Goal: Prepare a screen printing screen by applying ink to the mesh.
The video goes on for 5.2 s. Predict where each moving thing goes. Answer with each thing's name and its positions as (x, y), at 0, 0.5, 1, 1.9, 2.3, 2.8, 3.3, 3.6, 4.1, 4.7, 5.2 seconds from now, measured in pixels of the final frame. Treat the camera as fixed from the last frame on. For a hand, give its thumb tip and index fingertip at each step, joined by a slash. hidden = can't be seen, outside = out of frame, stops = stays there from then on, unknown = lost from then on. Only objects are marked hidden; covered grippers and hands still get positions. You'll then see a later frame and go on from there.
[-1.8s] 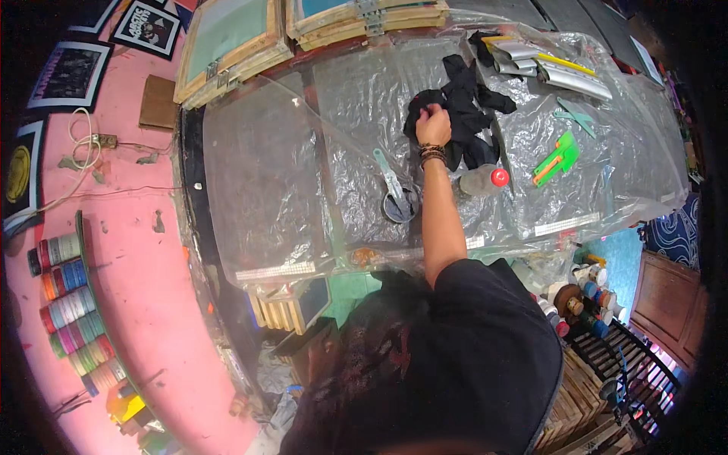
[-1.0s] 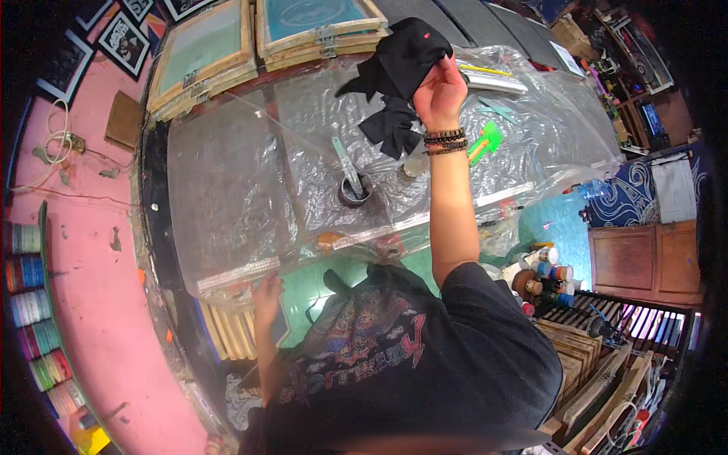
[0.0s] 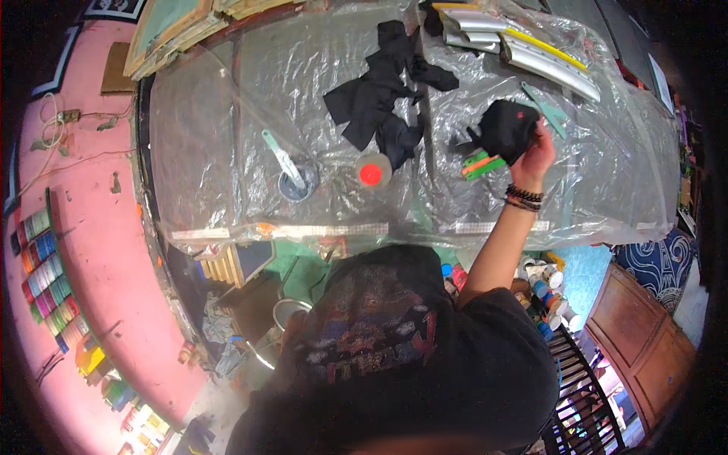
black cloth with red dot: (506, 129) (436, 126) (436, 126) (436, 126) (436, 126) (436, 126) hidden hidden hidden hidden hidden
wooden printing screen with beige ink: (253, 259) (253, 259) (253, 259) (253, 259) (253, 259) (253, 259) (253, 259) (253, 259) (232, 245) (257, 230) (256, 246)
small metal squeegee with dark blade: (471, 41) (471, 41) (458, 30) (462, 32) (499, 49) (460, 46) hidden hidden hidden hidden hidden
left hand: (305, 316)/(304, 308) (306, 304)/(310, 306) (316, 299)/(318, 298) (321, 289)/(322, 288) (320, 289)/(324, 288) (307, 297)/(310, 295) (296, 327)/(300, 323) (314, 340)/(319, 336) (353, 354)/(354, 350) (320, 347)/(321, 344) (343, 337)/(355, 331)
right hand: (541, 126)/(526, 109) (472, 53)/(483, 44) (455, 18)/(466, 10) (458, 23)/(466, 12) (511, 59)/(513, 52) (523, 93)/(525, 79) (226, 164)/(228, 137) (180, 272)/(174, 266) (239, 264)/(236, 258) (245, 222)/(244, 220) (245, 233)/(241, 232)

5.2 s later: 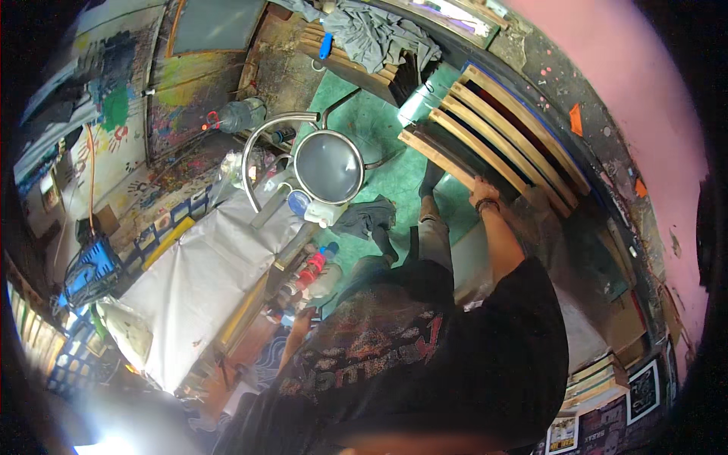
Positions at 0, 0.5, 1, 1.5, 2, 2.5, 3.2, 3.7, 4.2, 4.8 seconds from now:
wooden printing screen with beige ink: (449, 165) (423, 153) (369, 168) (192, 229) (169, 281) (191, 276) (187, 263) (147, 313) (178, 395) (316, 438)
left hand: (315, 309)/(316, 307) (335, 291)/(338, 287) (337, 272)/(340, 267) (279, 228)/(283, 222) (233, 214)/(240, 204) (247, 247)/(269, 241) (236, 207)/(265, 190) (184, 231)/(193, 208) (161, 245)/(171, 225) (172, 330)/(180, 285)
right hand: (471, 193)/(477, 177) (459, 184)/(469, 159) (408, 183)/(422, 152) (135, 227)/(199, 166) (91, 290)/(123, 246) (110, 258)/(143, 229) (93, 318)/(103, 299) (167, 446)/(132, 443) outside (385, 448)/(422, 450)

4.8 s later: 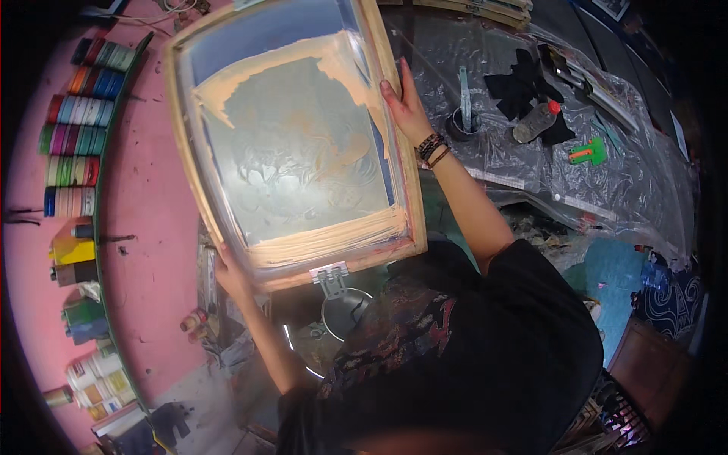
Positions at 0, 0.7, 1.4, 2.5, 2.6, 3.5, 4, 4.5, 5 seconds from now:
wooden printing screen with beige ink: (298, 142) (330, 129) (349, 118) (352, 115) (352, 116) (353, 114) (347, 104) (354, 98) (354, 98)
clear bottle with red cap: (535, 123) (535, 123) (535, 123) (535, 123) (535, 123) (535, 123) (505, 73) (483, 61) (486, 62)
left hand: (222, 243)/(232, 246) (248, 167)/(246, 183) (265, 145)/(271, 158) (275, 140)/(279, 148) (277, 140)/(280, 148) (268, 143)/(264, 151) (284, 137)/(278, 137) (339, 114)/(334, 111) (424, 97)/(424, 92)
right hand: (379, 86)/(404, 60) (390, 76)/(413, 76) (410, 62)/(422, 70) (398, 105)/(424, 107) (400, 106)/(426, 108) (526, 134)/(559, 141) (493, 80)/(511, 74) (475, 81)/(496, 69) (559, 195)/(562, 190)

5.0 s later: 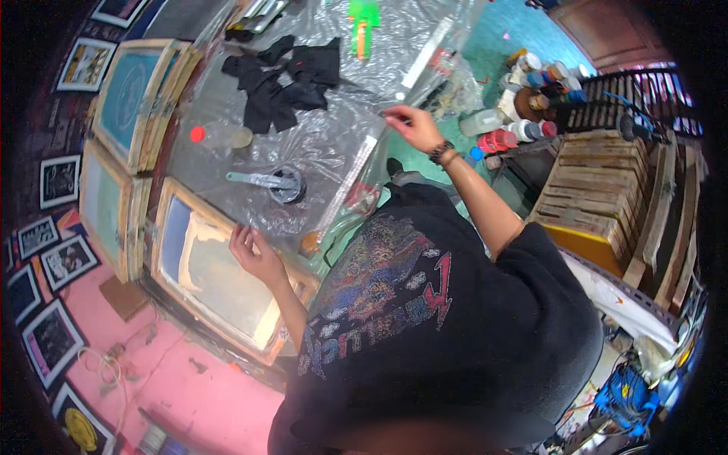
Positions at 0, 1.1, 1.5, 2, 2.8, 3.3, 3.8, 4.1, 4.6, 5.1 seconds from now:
clear plastic bag: (453, 91) (446, 95) (444, 103) (459, 100) hidden hidden hidden hidden hidden hidden
crumpled ink-stained black rag: (431, 95) (431, 95) (437, 105) (472, 98) (495, 59) (373, 105) (358, 125) (363, 99) (338, 132) (325, 154)
left hand: (254, 231)/(247, 227) (458, 103)/(450, 110) (462, 106)/(456, 114) (465, 105)/(461, 112) (461, 46)/(479, 49) (364, 106)/(364, 104) (254, 165)/(238, 149) (261, 213)/(253, 210) (320, 187)/(278, 194) (320, 177)/(280, 182)
right hand: (389, 120)/(385, 112) (466, 102)/(460, 97) (456, 107)/(453, 104) (496, 98)/(485, 97) (500, 34)/(483, 33) (395, 77)/(374, 74) (359, 97)/(345, 89) (369, 68)/(360, 64) (344, 107)/(338, 102) (322, 107)/(302, 96)

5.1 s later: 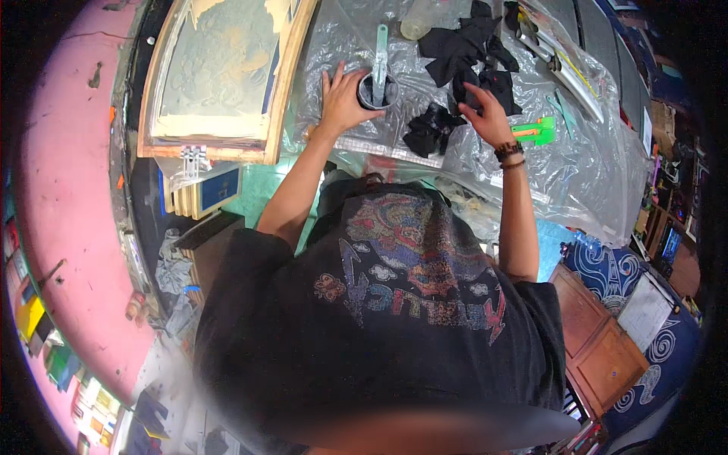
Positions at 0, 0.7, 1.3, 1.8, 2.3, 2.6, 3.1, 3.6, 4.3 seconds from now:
gray ink cup: (377, 92) (371, 87) (384, 81) (379, 58) (408, 39) (458, 43) (474, 46) (448, 32) (443, 40)
ink-coated pale green spatula: (380, 64) (390, 69) (410, 67) (435, 54) (487, 42) (504, 23) (505, 23) (489, 43) (522, 81)
left hand: (382, 114)/(364, 72) (384, 115)/(355, 67) (396, 107)/(373, 55) (397, 86)/(363, 36) (428, 72)/(380, 17) (470, 80)/(432, 12) (483, 83)/(453, 13) (468, 69)/(428, 2) (465, 78)/(420, 13)
right hand: (463, 107)/(469, 85) (437, 45)/(421, 38) (442, 47)/(424, 32) (500, 62)/(487, 37) (522, 81)/(514, 68) (521, 75)/(503, 65) (517, 78)/(502, 74) (517, 94)/(506, 94) (561, 123)/(553, 117)

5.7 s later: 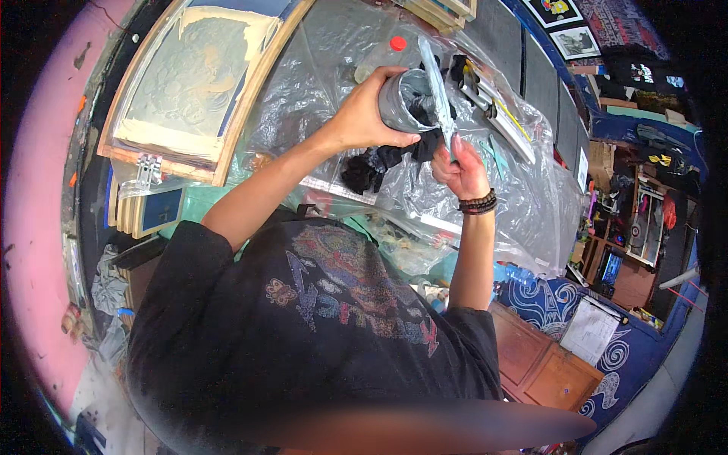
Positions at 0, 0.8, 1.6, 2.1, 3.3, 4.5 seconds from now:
gray ink cup: (409, 101) (397, 97) (408, 104) (410, 97) (412, 99) (384, 71)
ink-coated pale green spatula: (438, 93) (453, 137) (483, 109) (445, 82) (469, 76) (434, 86)
left hand: (414, 139)/(404, 71) (405, 135)/(388, 69) (415, 141)/(392, 77) (421, 135)/(396, 69) (421, 134)/(393, 72) (404, 102)/(364, 57)
right hand: (460, 134)/(448, 161) (487, 170)/(489, 195) (503, 152)/(495, 177) (461, 133)/(454, 144) (477, 129)/(476, 129) (454, 140)/(458, 127)

